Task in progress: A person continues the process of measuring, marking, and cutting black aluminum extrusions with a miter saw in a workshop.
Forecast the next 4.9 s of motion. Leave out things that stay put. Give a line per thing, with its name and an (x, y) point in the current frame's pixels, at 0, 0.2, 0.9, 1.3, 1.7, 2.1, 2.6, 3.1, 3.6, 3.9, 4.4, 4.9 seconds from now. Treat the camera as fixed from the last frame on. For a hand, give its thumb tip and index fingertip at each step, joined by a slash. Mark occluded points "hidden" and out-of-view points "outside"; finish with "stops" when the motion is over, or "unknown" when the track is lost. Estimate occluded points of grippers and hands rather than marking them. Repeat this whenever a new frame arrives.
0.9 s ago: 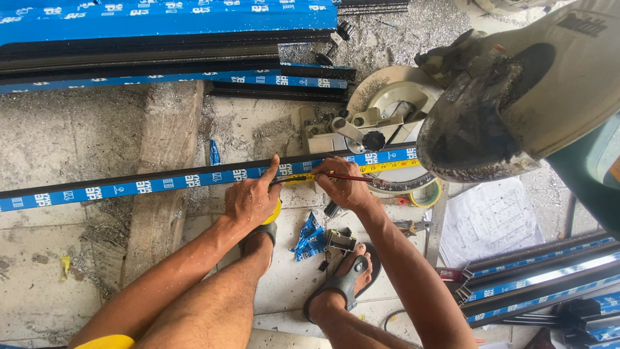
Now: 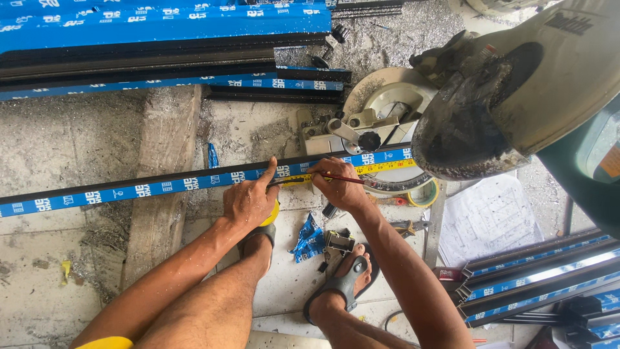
yellow tape measure: (270, 212) (270, 213) (269, 211) (269, 213) (269, 212) (269, 213) (267, 211) (255, 233) (291, 243) (302, 251) (329, 249) (406, 260)
red pencil: (343, 178) (341, 177) (340, 176) (340, 177) (340, 175) (343, 175) (383, 236) (461, 220) (437, 242) (378, 261) (358, 262) (418, 276)
long black aluminum extrusion with blue film: (231, 176) (231, 176) (231, 176) (231, 176) (231, 176) (231, 176) (231, 176) (231, 176) (231, 176) (231, 176) (231, 176) (254, 171)
left hand: (277, 190)/(275, 162) (276, 190)/(275, 163) (275, 190)/(274, 162) (276, 190)/(274, 163) (275, 190)/(274, 163) (276, 190)/(273, 162) (277, 191)/(273, 163) (280, 214)/(277, 230) (313, 223)/(311, 232) (334, 235)/(333, 234) (349, 227)/(343, 214) (278, 170)/(265, 162)
right hand: (312, 180)/(308, 177) (313, 180)/(309, 177) (313, 181)/(308, 177) (312, 180)/(308, 176) (313, 181)/(308, 178) (314, 179)/(308, 176) (369, 207)/(358, 199) (445, 189)/(440, 179) (427, 214)/(416, 203) (359, 236)/(340, 239) (337, 260)/(331, 247) (407, 266)/(412, 255)

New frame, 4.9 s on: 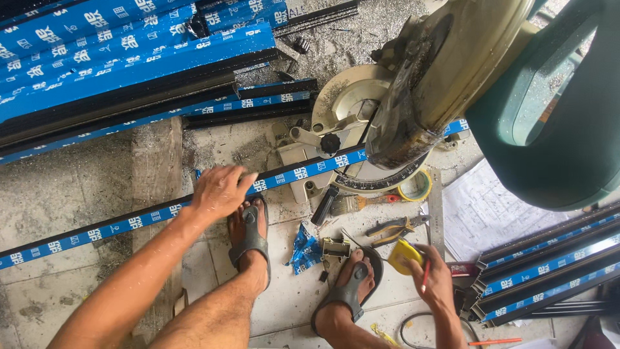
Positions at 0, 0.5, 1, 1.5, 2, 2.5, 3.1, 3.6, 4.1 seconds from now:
yellow tape measure: (405, 257) (404, 274) stops
red pencil: (425, 273) (415, 283) (419, 250) stops
long black aluminum extrusion with blue film: (232, 188) (230, 188) (212, 196) (212, 198) (219, 181) (221, 180) (210, 185) stops
miter saw with green handle: (455, 92) (455, 92) (455, 92) (455, 92) (455, 92) (455, 92) (454, 91) (414, 119) (414, 121)
left hand: (257, 184)/(247, 179) (250, 180)/(246, 184) (221, 191)/(206, 197) (242, 212)/(217, 196) (310, 170)/(278, 142) (310, 169)/(281, 139) (309, 169)/(286, 141) stops
right hand: (407, 264)/(413, 252) (419, 276)/(433, 256) (420, 268)/(438, 266) (420, 266)/(444, 257) (420, 263)/(442, 252) (594, 268)/outside (481, 160)/outside (382, 223)/(460, 207) (380, 224)/(454, 213)

